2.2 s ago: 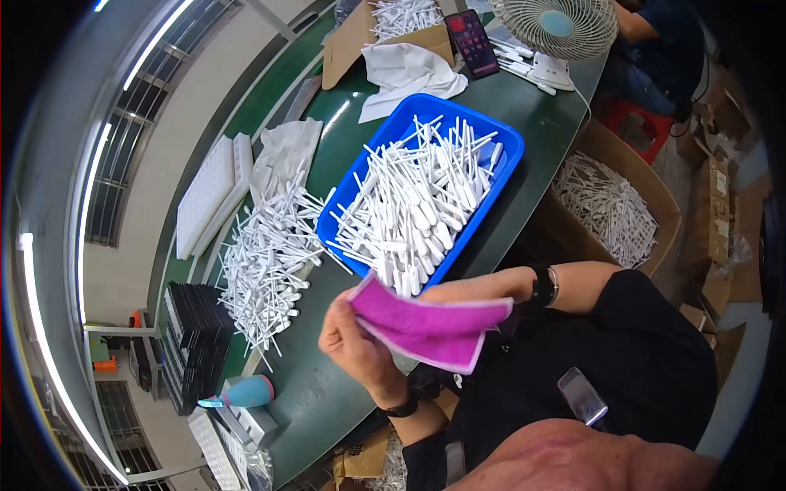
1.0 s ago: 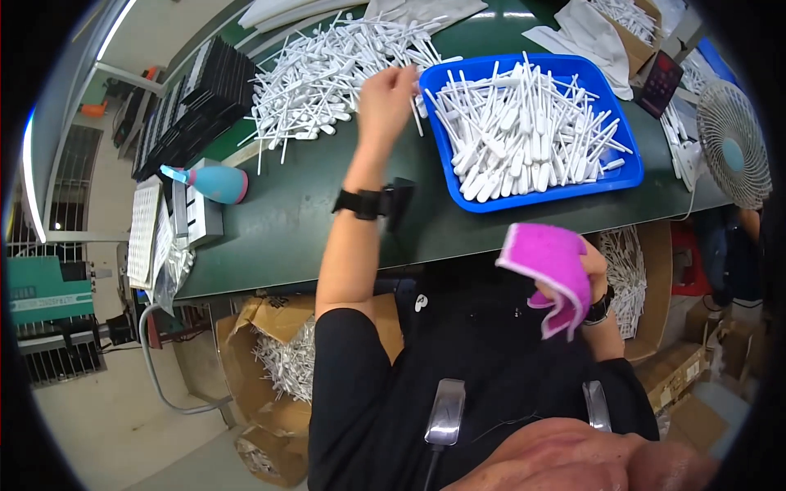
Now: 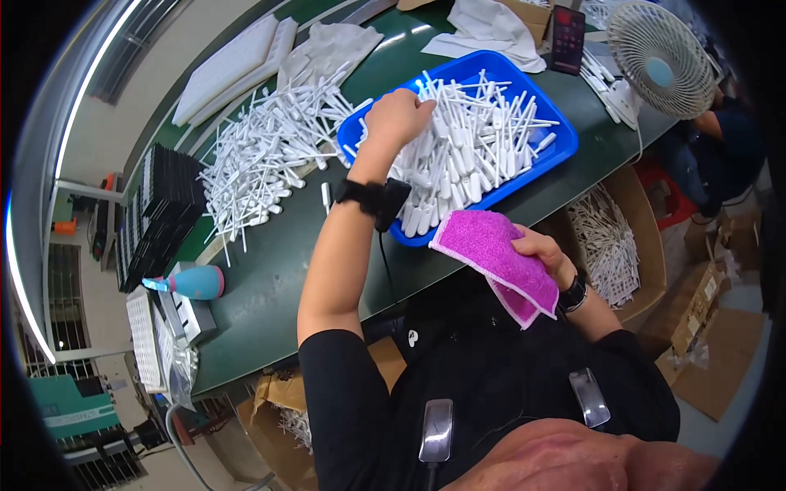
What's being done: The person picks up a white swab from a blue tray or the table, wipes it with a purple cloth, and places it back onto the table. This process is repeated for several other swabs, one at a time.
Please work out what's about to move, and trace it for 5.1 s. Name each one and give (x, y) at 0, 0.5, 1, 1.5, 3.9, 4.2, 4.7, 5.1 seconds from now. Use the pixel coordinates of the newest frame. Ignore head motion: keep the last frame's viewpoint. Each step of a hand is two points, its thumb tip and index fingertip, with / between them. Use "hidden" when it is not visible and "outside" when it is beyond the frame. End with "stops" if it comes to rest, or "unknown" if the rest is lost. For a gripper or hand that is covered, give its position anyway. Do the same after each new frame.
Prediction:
purple cloth: (497, 255) (507, 249) (505, 245) (512, 254) (666, 179) (508, 241) (485, 224) (481, 225)
white swab: (427, 88) (415, 104) (437, 94) (481, 91) hidden hidden hidden hidden
left hand: (431, 108)/(414, 119) (421, 105)/(412, 119) (425, 113)/(429, 105) (486, 104)/(489, 96) (306, 210)/(308, 206) (326, 188)/(317, 193) (316, 224)/(315, 216) (323, 225)/(322, 212)
right hand: (514, 243)/(477, 235) (521, 232)/(487, 229) (517, 231)/(482, 226) (527, 238)/(492, 233) (646, 143)/(625, 110) (486, 206)/(475, 200) (471, 183)/(449, 193) (483, 177)/(458, 188)

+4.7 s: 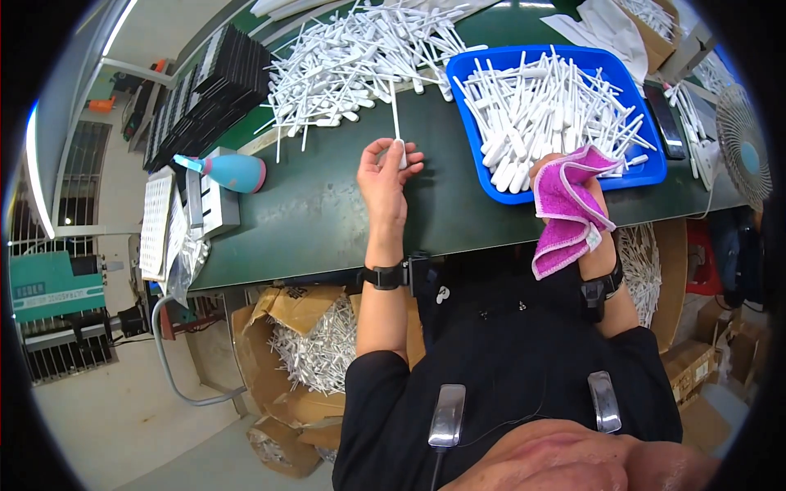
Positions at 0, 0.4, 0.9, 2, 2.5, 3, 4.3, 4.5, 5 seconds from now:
purple cloth: (570, 209) (564, 209) (560, 195) (601, 151) (552, 157) (521, 216) (578, 271) (585, 270) (585, 268)
white swab: (398, 128) (397, 131) (409, 126) (566, 203) (535, 211) (494, 155) hidden hidden hidden
left hand: (397, 144)/(396, 137) (403, 148)/(403, 136) (414, 149)/(414, 135) (555, 217)/(555, 228) (543, 207)/(536, 202) (459, 105)/(475, 123) (610, 123)/(607, 114) (595, 119)/(591, 117) (625, 106)/(612, 93)
right hand: (571, 165)/(547, 165) (580, 165)/(555, 164) (579, 163)/(554, 157) (616, 143)/(586, 127) (569, 144)/(546, 135) (523, 196)/(511, 187) (595, 229)/(568, 251) (603, 231)/(577, 249) (605, 236)/(582, 243)

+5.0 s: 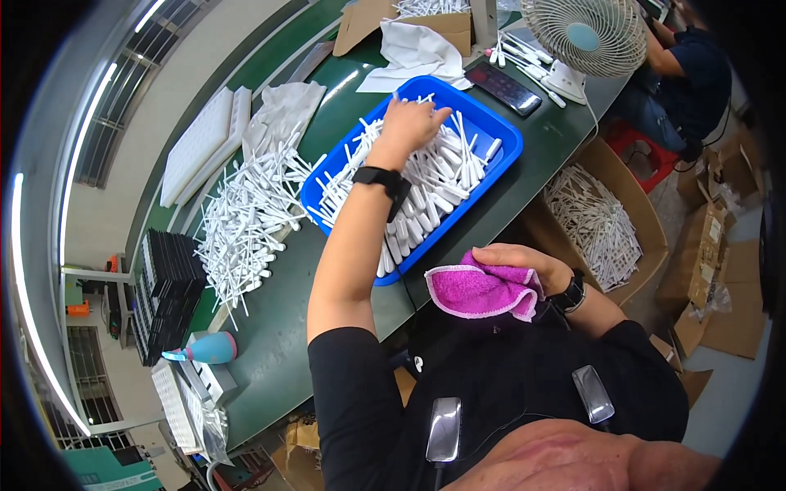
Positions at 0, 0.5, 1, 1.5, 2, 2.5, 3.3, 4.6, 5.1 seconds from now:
purple cloth: (480, 290) (479, 287) (480, 285) (483, 279) (483, 276) (467, 287) (474, 239) (448, 231) (447, 231)
white swab: hidden hidden hidden hidden hidden hidden hidden (302, 265) (314, 250)
left hand: (450, 112)/(437, 109) (451, 112)/(451, 110) (448, 133)/(444, 128) (457, 133)/(462, 126) (429, 142)/(419, 115) (440, 168)/(414, 135) (284, 223)/(281, 218) (311, 293)/(310, 284) (320, 277)/(323, 266)
right hand: (479, 252)/(465, 272) (478, 249)/(465, 270) (482, 247)/(466, 267) (488, 249)/(471, 263) (496, 257)/(474, 251) (476, 249)/(456, 264) (479, 217)/(453, 219) (442, 201)/(417, 224) (441, 203)/(415, 222)

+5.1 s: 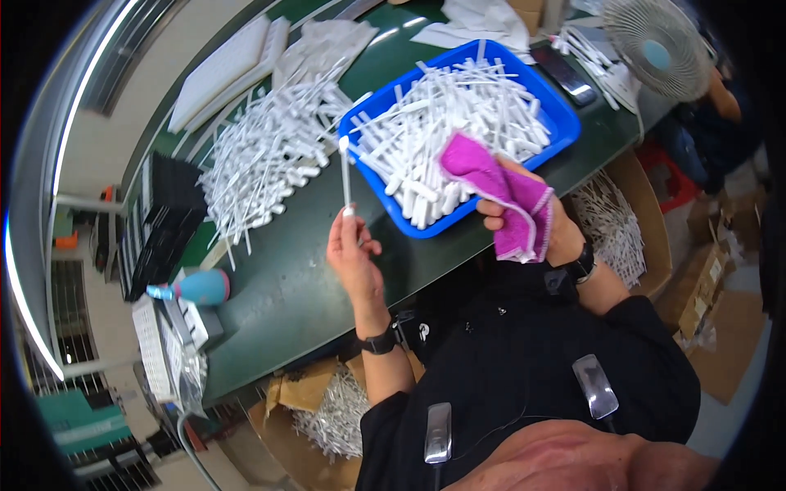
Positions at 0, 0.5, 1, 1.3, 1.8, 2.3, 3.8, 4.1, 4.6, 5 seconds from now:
purple cloth: (504, 194) (485, 163) (530, 142) (475, 185) (477, 225) (468, 235) (574, 212) (556, 213) (533, 205) (537, 202)
white swab: (346, 187) (391, 193) (503, 213) (478, 166) (455, 183) (408, 206) hidden hidden hidden hidden
white swab: hidden hidden hidden hidden hidden hidden hidden hidden (325, 177) (350, 198)
left hand: (348, 217)/(352, 206) (401, 210)/(404, 199) (498, 242)/(500, 250) (499, 229)/(489, 226) (438, 183)/(445, 177) (338, 181)/(353, 186) (389, 88)/(381, 99) (318, 133)/(317, 127) (305, 155)/(311, 159) (346, 203)/(332, 218)
right hand: (502, 164)/(472, 177) (517, 137)/(483, 136) (538, 124)/(521, 136) (500, 163)/(470, 146) (470, 194)/(442, 194) (460, 227)/(449, 210) (581, 178)/(566, 189) (561, 175)/(551, 190) (534, 165)/(519, 180) (537, 164)/(528, 181)

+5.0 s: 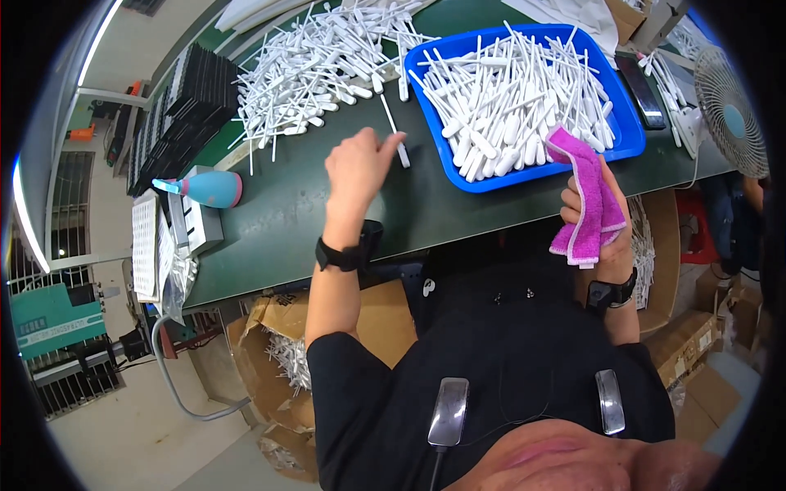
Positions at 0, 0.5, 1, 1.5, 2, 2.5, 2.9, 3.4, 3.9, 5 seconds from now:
purple cloth: (588, 196) (577, 195) (577, 194) (564, 172) (590, 180) (570, 197) (533, 242) (559, 151) (632, 192) (600, 184)
white swab: (395, 131) (388, 107) (383, 114) (534, 223) (554, 189) (572, 156) (531, 180) (544, 225) hidden hidden
left hand: (391, 134)/(370, 146) (384, 144)/(392, 134) (381, 147)/(388, 133) (532, 217)/(537, 221) (540, 213)/(538, 203) (536, 210)/(537, 191) (529, 156)/(529, 169) (545, 177)/(540, 197) (609, 67)/(604, 87) (385, 147)/(367, 150)
right hand: (598, 161)/(587, 173) (589, 157)/(574, 168) (592, 159)/(574, 166) (602, 141)/(570, 124) (630, 164)/(603, 133) (598, 172)/(564, 153) (546, 187)/(518, 204) (579, 171)/(556, 156) (657, 191)/(644, 173) (627, 180)/(614, 166)

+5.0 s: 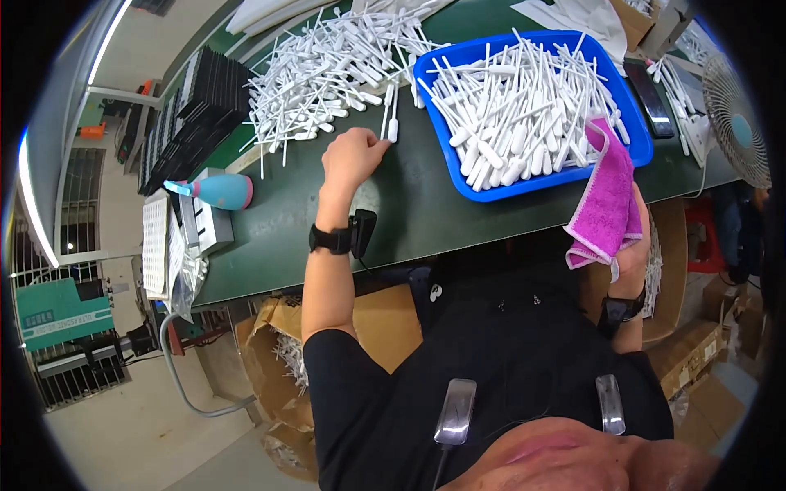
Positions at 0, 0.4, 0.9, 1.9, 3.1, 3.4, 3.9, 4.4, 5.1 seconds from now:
purple cloth: (605, 196) (600, 205) (574, 202) (571, 195) (547, 187) (549, 253) (595, 243) (602, 233) (570, 220)
white swab: (387, 109) (387, 111) (333, 152) (403, 124) (577, 168) (559, 172) hidden hidden hidden
left hand: (394, 158)/(377, 160) (386, 109)/(374, 114) (301, 142)/(304, 129) (384, 161)/(399, 153) (551, 237)/(541, 230) (562, 177)/(554, 179) (598, 51)/(603, 77) (405, 118)/(385, 128) (393, 148)/(409, 147)
right hand: (632, 193)/(620, 178) (626, 191)/(612, 177) (599, 199)/(580, 165) (601, 179)/(578, 161) (594, 165)/(566, 159) (574, 195)/(553, 193) (623, 206)/(596, 201) (626, 198)/(599, 193) (595, 176)/(562, 172)

